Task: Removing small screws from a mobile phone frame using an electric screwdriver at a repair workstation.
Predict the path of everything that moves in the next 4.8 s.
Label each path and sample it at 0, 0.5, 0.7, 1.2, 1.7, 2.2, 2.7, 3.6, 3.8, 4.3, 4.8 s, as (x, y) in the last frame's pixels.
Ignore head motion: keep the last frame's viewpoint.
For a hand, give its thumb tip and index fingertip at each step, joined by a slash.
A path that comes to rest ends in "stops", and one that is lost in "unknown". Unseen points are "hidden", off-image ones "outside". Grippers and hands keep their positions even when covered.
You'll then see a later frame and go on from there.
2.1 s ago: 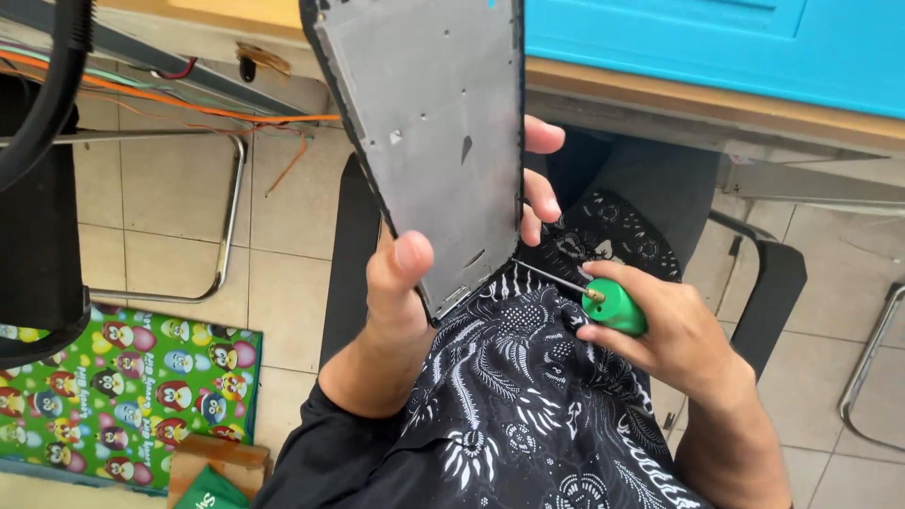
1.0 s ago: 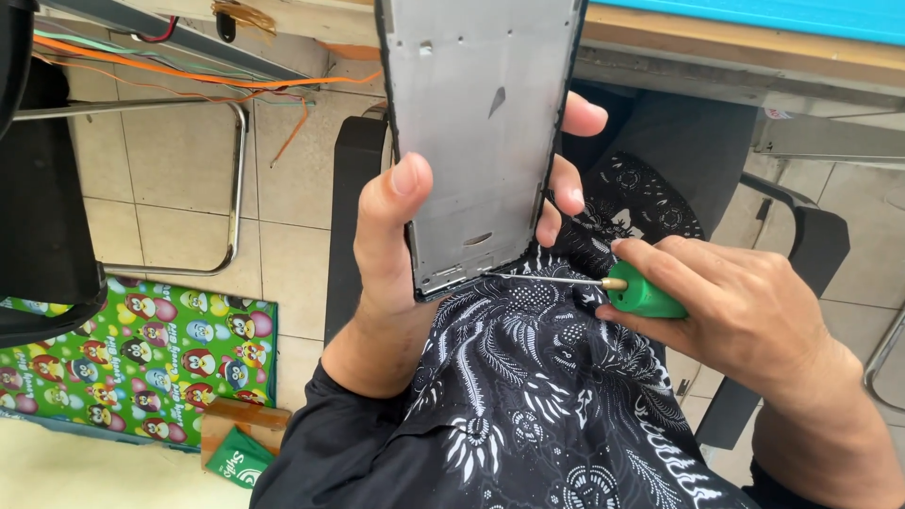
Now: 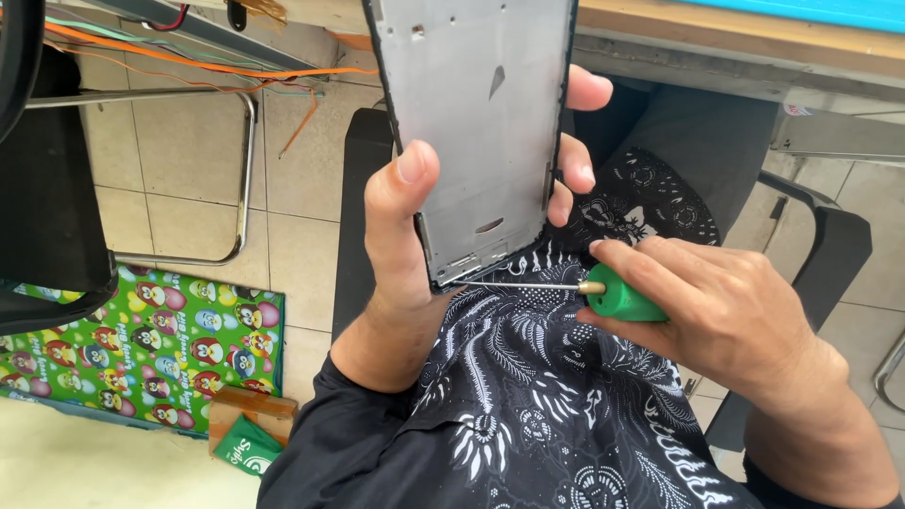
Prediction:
silver and black phone frame: (475, 106) (460, 103) (443, 97) (226, 143) (186, 179) (486, 111) (509, 105) (538, 118) (515, 110) (471, 103) (452, 89)
green electric screwdriver: (622, 294) (622, 292) (609, 298) (576, 323) (564, 330) (678, 267) (645, 267) (655, 263) (666, 259) (687, 262) (673, 274)
left hand: (427, 141)/(562, 81) (407, 133)/(543, 75) (405, 137)/(527, 61) (280, 245)/(329, 74) (269, 302)/(298, 107) (410, 126)/(587, 86) (444, 121)/(597, 91) (479, 147)/(550, 50) (455, 134)/(550, 36) (395, 118)/(560, 64) (375, 100)/(545, 57)
right hand: (582, 317)/(604, 251) (584, 313)/(605, 250) (571, 326)/(589, 258) (544, 361)/(547, 285) (535, 377)/(530, 298) (633, 282)/(668, 224) (601, 282)/(637, 228) (617, 272)/(630, 213) (624, 273)/(654, 223) (640, 284)/(667, 218) (629, 293)/(651, 229)

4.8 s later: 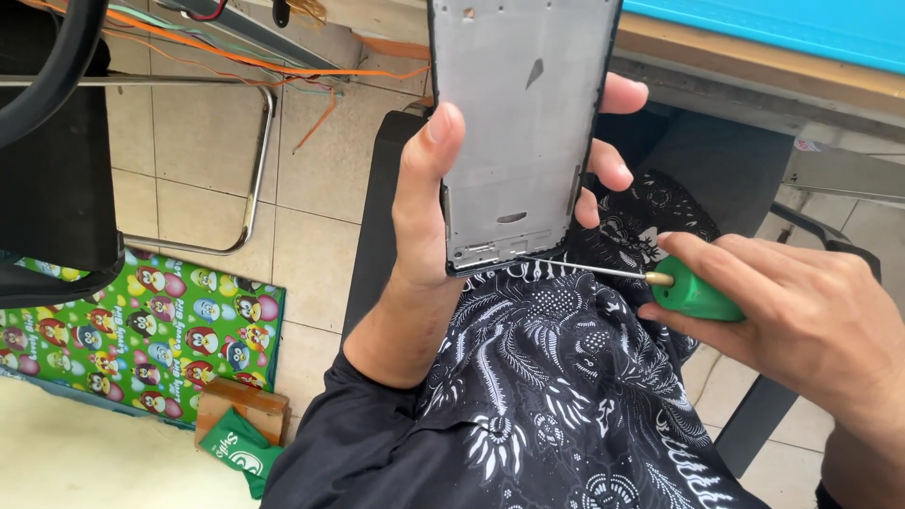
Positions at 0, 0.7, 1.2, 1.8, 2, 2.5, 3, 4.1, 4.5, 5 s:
silver and black phone frame: (515, 93) (483, 95) (484, 93) (383, 148) (470, 172) (418, 217) (409, 215) (391, 212) (382, 196) (419, 186)
green electric screwdriver: (693, 291) (656, 300) (638, 300) (665, 285) (691, 250) (646, 305) (601, 311) (587, 328) (579, 318) (594, 303)
left hand: (448, 97)/(600, 70) (427, 114)/(562, 55) (432, 117)/(564, 48) (359, 244)/(507, 86) (472, 274)/(598, 126) (302, 287)/(324, 97) (285, 286)/(296, 96) (272, 297)/(269, 96) (264, 281)/(256, 68) (320, 256)/(328, 63)
right hand: (647, 307)/(674, 246) (613, 324)/(645, 256) (595, 326)/(622, 258) (641, 319)/(651, 254) (641, 253)/(681, 206) (607, 345)/(630, 265) (561, 336)/(588, 274) (556, 368)/(549, 295) (552, 357)/(542, 287) (559, 340)/(565, 267)

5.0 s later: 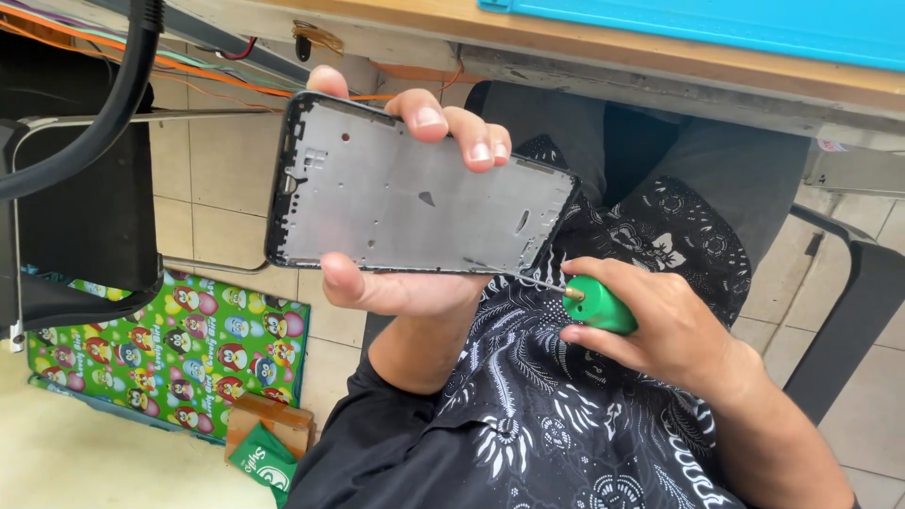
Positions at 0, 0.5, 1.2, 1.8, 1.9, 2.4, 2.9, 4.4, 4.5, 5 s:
silver and black phone frame: (417, 195) (411, 217) (364, 204) (586, 189) (655, 165) (765, 199) (722, 176) (618, 215) (614, 215) (514, 146)
green electric screwdriver: (598, 305) (579, 321) (600, 322) (644, 287) (671, 286) (773, 295) (734, 283) (720, 281) (723, 281) (739, 290)
left hand: (328, 260)/(334, 91) (325, 300)/(311, 125) (263, 284)/(236, 97) (567, 160)/(661, 143) (481, 156)/(488, 77) (468, 268)/(483, 256) (457, 232)/(452, 197) (575, 127)/(625, 52) (568, 132)/(610, 59) (477, 154)/(578, 80)
right hand: (565, 343)/(568, 271) (547, 357)/(551, 288) (566, 363)/(571, 285) (646, 319)/(603, 243) (679, 317)/(642, 235) (795, 308)/(791, 227) (737, 295)/(741, 223) (714, 302)/(687, 254) (700, 293)/(690, 249) (712, 316)/(717, 255)

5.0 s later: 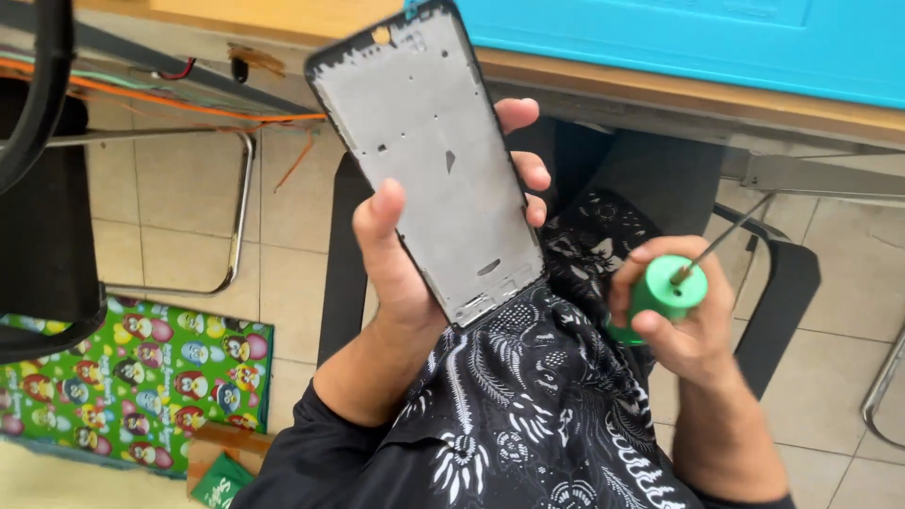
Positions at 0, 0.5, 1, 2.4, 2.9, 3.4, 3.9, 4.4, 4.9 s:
silver and black phone frame: (431, 170) (410, 189) (430, 178) (429, 180) (422, 181) (429, 185) (435, 188) (448, 192) (445, 188)
green electric screwdriver: (663, 294) (644, 320) (651, 311) (645, 327) (639, 330) (628, 336) (618, 341) (609, 342) (595, 345)
left hand: (390, 180)/(490, 106) (371, 214)/(473, 135) (403, 195)/(488, 123) (396, 187)/(482, 123) (383, 186)/(477, 121) (382, 185)/(479, 130) (392, 183)/(490, 131) (403, 186)/(511, 138) (400, 179)/(502, 136)
right hand: (639, 321)/(644, 262) (605, 344)/(623, 280) (612, 326)/(634, 268) (616, 343)/(624, 287) (607, 348)/(616, 291) (597, 353)/(606, 297) (587, 361)/(593, 301) (579, 362)/(585, 307) (570, 363)/(569, 305)

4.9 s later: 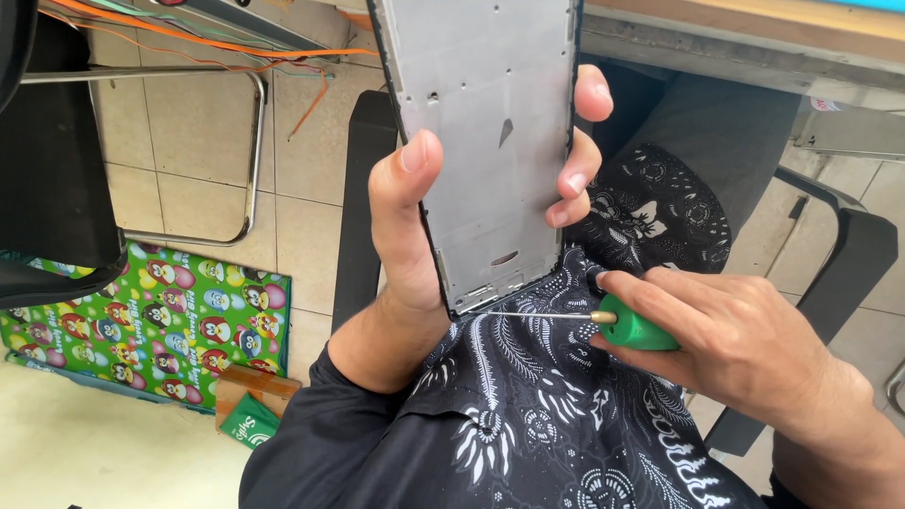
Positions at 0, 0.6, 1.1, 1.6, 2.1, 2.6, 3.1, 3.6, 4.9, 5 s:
silver and black phone frame: (484, 141) (377, 147) (181, 289) (188, 277) (187, 290) (184, 301) (193, 292) (206, 288) (214, 269) (216, 266)
green electric screwdriver: (633, 325) (623, 334) (571, 349) (576, 345) (567, 346) (564, 339) (564, 329) (559, 327) (549, 328) (548, 329)
left hand: (428, 129)/(559, 74) (312, 176)/(438, 35) (182, 406)/(212, 216) (196, 399)/(263, 215) (184, 416)/(249, 226) (199, 418)/(238, 235) (207, 414)/(256, 231) (210, 415)/(271, 229) (237, 389)/(309, 188) (239, 389)/(308, 186)
right hand: (602, 341)/(607, 280) (589, 377)/(593, 292) (542, 391)/(540, 315) (542, 379)/(546, 308) (532, 385)/(534, 313) (528, 373)/(534, 304) (525, 354)/(536, 291) (518, 346)/(533, 289) (509, 353)/(525, 288) (508, 354)/(524, 287)

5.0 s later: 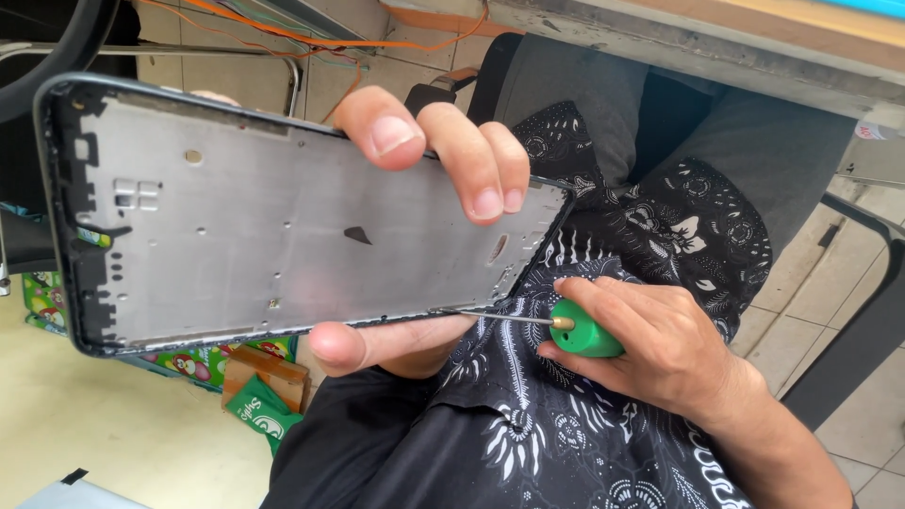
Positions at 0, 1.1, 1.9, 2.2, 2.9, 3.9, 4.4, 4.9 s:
silver and black phone frame: (311, 229) (336, 228) (353, 227) (360, 218) (530, 220) (482, 238) (480, 236) (491, 234)
green electric screwdriver: (584, 329) (575, 332) (567, 333) (570, 320) (728, 261) (634, 330) (620, 325) (612, 323)
left hand: (316, 354)/(407, 158) (342, 349)/(437, 153) (351, 346)/(443, 149) (364, 328)/(439, 139) (348, 274)/(365, 97) (288, 335)/(297, 148) (290, 334)/(295, 147) (310, 328)/(331, 148)
right hand: (540, 352)/(563, 285) (529, 352)/(553, 288) (521, 354)/(544, 289) (526, 343)/(550, 275) (694, 259)/(740, 203) (587, 345)/(618, 284) (576, 343)/(607, 284) (569, 337)/(602, 284)

